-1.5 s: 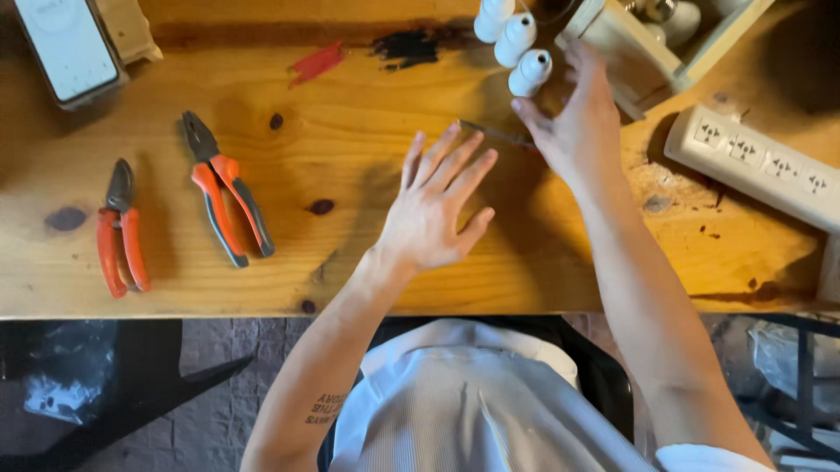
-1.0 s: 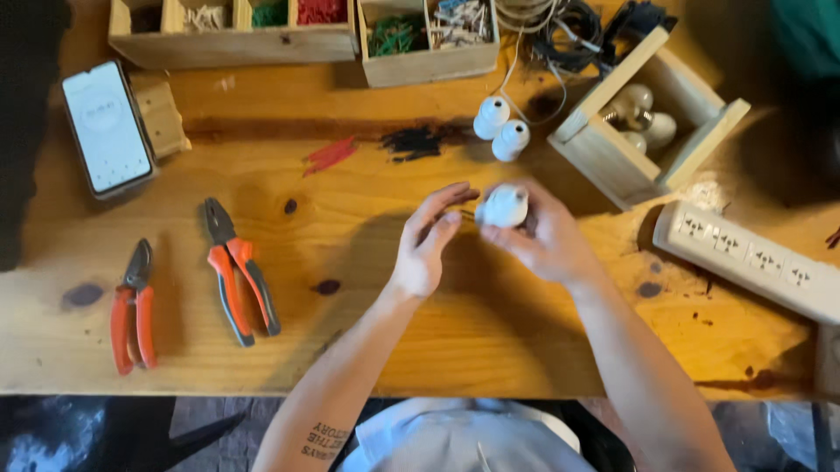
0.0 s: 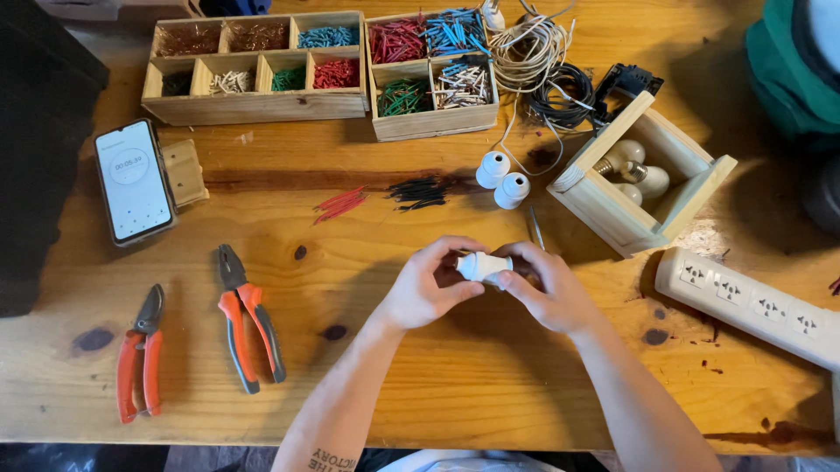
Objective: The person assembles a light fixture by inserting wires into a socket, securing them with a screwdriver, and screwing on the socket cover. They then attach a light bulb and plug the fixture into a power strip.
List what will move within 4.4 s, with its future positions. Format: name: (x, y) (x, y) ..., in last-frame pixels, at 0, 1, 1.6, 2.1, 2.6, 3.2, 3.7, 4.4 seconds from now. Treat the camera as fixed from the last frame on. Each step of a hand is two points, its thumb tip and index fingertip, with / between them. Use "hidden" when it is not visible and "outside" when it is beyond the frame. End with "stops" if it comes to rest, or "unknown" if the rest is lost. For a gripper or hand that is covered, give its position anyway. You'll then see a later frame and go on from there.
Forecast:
white lamp socket cap: (474, 266) (473, 257) (462, 247) (479, 268) (485, 273) (481, 271) (481, 267) (479, 290)
white socket ring: (504, 269) (503, 262) (508, 243) stops
white threaded socket sleeve: (491, 267) (488, 260) (477, 248) (496, 268) (501, 272) (496, 282) (498, 267) (488, 288)
left hand: (484, 290)/(479, 245) (486, 272)/(476, 238) (475, 261)/(461, 227) (492, 290)/(490, 248) (494, 297)/(493, 255) (495, 288)/(489, 258) (487, 279)/(493, 256) (477, 273)/(461, 296)
right hand: (499, 275)/(494, 256) (495, 278)/(499, 242) (503, 263)/(510, 230) (509, 263)/(517, 237) (495, 272)/(498, 258) (495, 267)/(492, 280) (491, 273)/(492, 266) (479, 299)/(484, 292)

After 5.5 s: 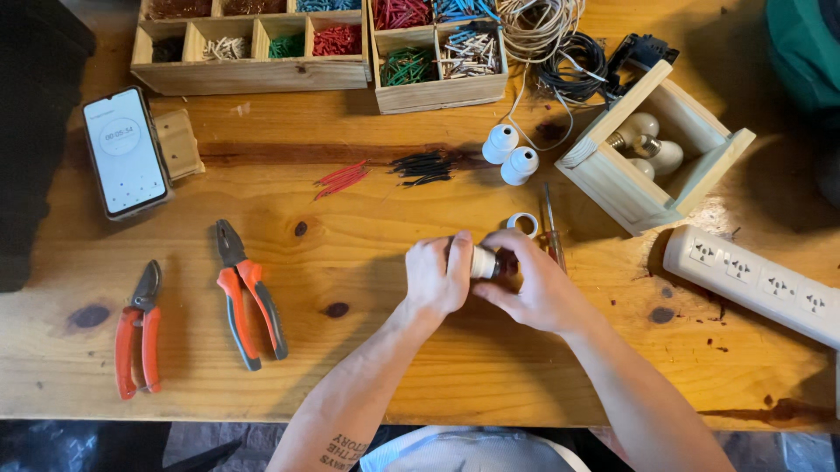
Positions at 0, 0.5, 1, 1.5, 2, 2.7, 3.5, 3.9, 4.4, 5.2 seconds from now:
white lamp socket cap: (476, 262) (490, 239) (491, 244) (486, 241) (483, 239) (480, 237) (486, 239) (478, 236) (461, 226) hidden
white threaded socket sleeve: (488, 264) (507, 242) (511, 244) (504, 243) (503, 243) (500, 244) (506, 241) (504, 242) (493, 246) (493, 244)
left hand: (466, 235)/(451, 272) (502, 256)/(496, 221) (504, 268)/(499, 228) (500, 262)/(489, 229) (499, 253)/(489, 227) (493, 248)/(487, 226) (499, 254)/(491, 227) (489, 237)/(485, 225) (467, 226)/(465, 211) (491, 258)/(495, 231)
right hand: (480, 287)/(489, 240) (500, 263)/(503, 223) (520, 251)/(500, 229) (501, 265)/(502, 239) (500, 264)/(499, 228) (502, 262)/(501, 230) (502, 259)/(512, 223) (502, 257)/(509, 238) (498, 262)/(498, 226) (505, 257)/(519, 230)

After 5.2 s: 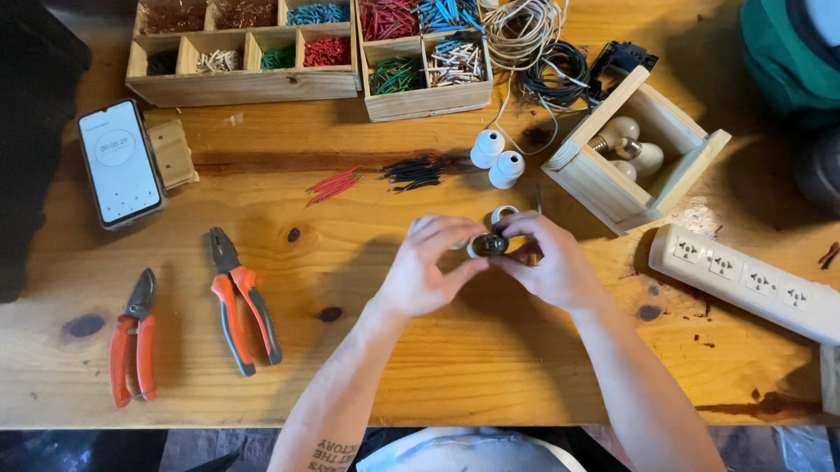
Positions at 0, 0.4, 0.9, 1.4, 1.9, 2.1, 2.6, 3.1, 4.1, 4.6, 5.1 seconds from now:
black socket core: (491, 244) (481, 264) (486, 271) (486, 287) (479, 281) stops
red-handled screwdriver: (539, 207) (539, 207) (564, 239) (597, 260) (539, 281) (538, 279) (536, 282) (534, 284) (529, 282) (542, 269) hidden
left hand: (480, 259)/(482, 232) (478, 272)/(485, 260) (492, 287)/(496, 258) (485, 294)/(497, 281) (479, 293)/(486, 278) (479, 292)/(487, 277) (479, 291)/(488, 277) (480, 290)/(485, 278) (479, 290)/(485, 278) (478, 294)/(484, 277) (488, 299)/(483, 277)
right hand: (494, 258)/(506, 231) (533, 231)/(552, 216) (550, 242)/(563, 235) (583, 255)/(563, 242) (533, 283)/(544, 304) (534, 277)/(537, 297) (532, 276)/(525, 281) (535, 290)/(535, 287) (525, 285)/(528, 292) (536, 273)/(539, 271) (398, 202)/(401, 199)

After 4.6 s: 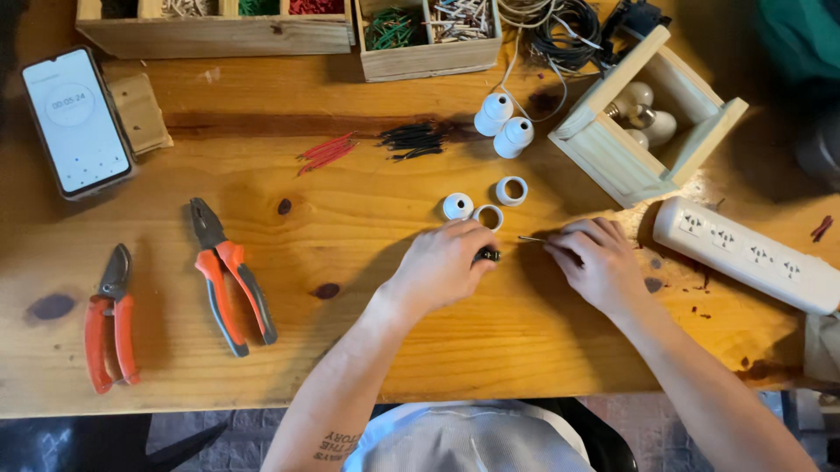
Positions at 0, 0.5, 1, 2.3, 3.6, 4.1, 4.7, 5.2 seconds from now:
short red wire: hidden hidden (309, 166) (417, 159) (492, 188) (497, 197) (402, 142) (414, 114)
short black wire: hidden hidden hidden hidden (486, 183) (493, 190) (421, 164) (421, 164)
left hand: (488, 268)/(493, 249) (498, 272)/(492, 249) (495, 274)/(493, 249) (498, 273)/(495, 246) (479, 215)/(472, 202) (483, 217)/(480, 208) (480, 234)/(471, 246) (453, 204)/(450, 213)
right hand: (546, 246)/(551, 243) (407, 169)/(410, 166) (309, 153)/(314, 151) (428, 156)/(436, 156) (485, 203)/(483, 195) (493, 200)/(495, 189) (408, 135)/(419, 140) (410, 130)/(410, 121)

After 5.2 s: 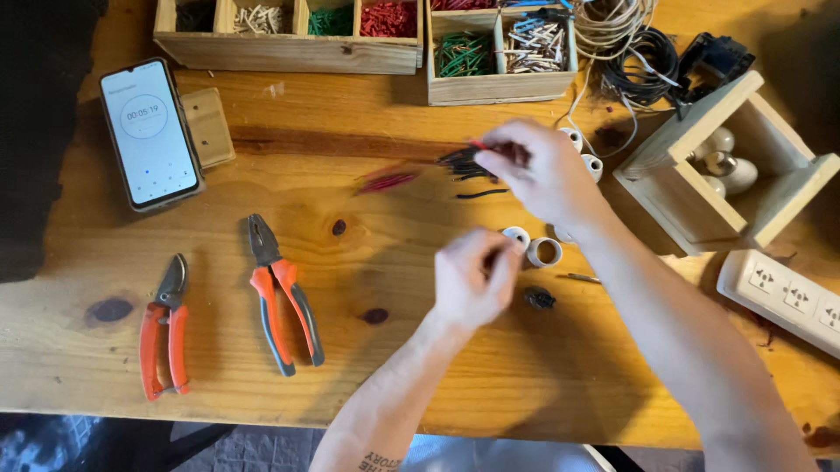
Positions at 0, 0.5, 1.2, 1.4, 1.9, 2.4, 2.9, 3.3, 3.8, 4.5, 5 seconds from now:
short red wire: (483, 147) (548, 216) (480, 176) (472, 170) (468, 162) (469, 169) (523, 176) (547, 218) (561, 228) (561, 233) (549, 205)
short black wire: hidden hidden hidden hidden hidden hidden (512, 183) (538, 222) (553, 231) (555, 236) hidden
left hand: (519, 245)/(514, 252) (532, 247)/(534, 238) (554, 267)/(551, 271) (549, 266)/(546, 271) (545, 262)/(544, 268) (545, 262)/(543, 267) (499, 226)/(499, 220) (532, 246)/(534, 242) (547, 260)/(550, 252) (546, 263)/(553, 258) (533, 250)/(532, 241)
right hand: (477, 162)/(479, 153) (536, 235)/(536, 227) (494, 178)/(497, 181) (486, 167)/(488, 171) (487, 166)/(494, 165) (484, 163)/(488, 165) (510, 194)/(511, 182) (531, 241)/(533, 233) (549, 247)/(549, 238) (555, 250)/(552, 242) (543, 212)/(541, 205)

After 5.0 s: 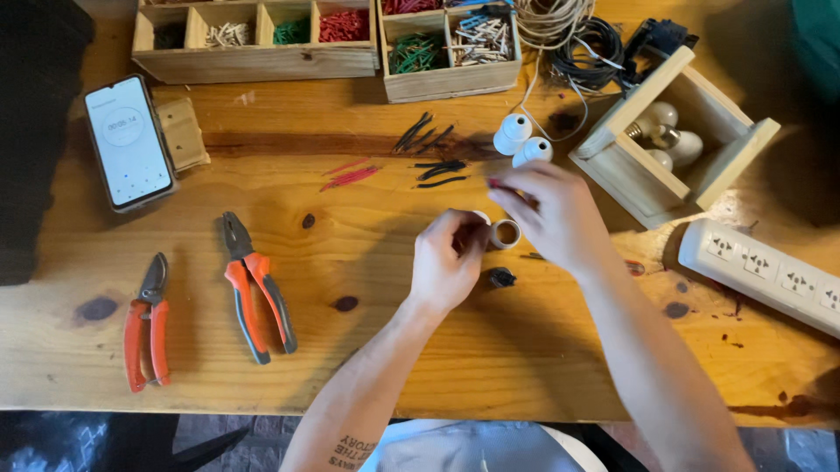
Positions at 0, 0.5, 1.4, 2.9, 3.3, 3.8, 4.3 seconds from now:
short red wire: (493, 185) (425, 148) (506, 197) (548, 256) (519, 255) hidden hidden
short black wire: hidden hidden (498, 204) hidden (455, 246) (459, 254) (525, 251)
left hand: (487, 231)/(486, 223) (490, 234)/(489, 233) (487, 227)/(486, 223) (504, 294)/(500, 271) (464, 274)/(446, 266) (446, 274)/(441, 266) (513, 278)/(496, 284)
right hand: (488, 193)/(487, 186) (439, 142)/(452, 153) (493, 215)/(494, 212) (530, 266)/(533, 257) (532, 269)/(533, 262) (531, 252)/(528, 246) (519, 267)/(520, 262)

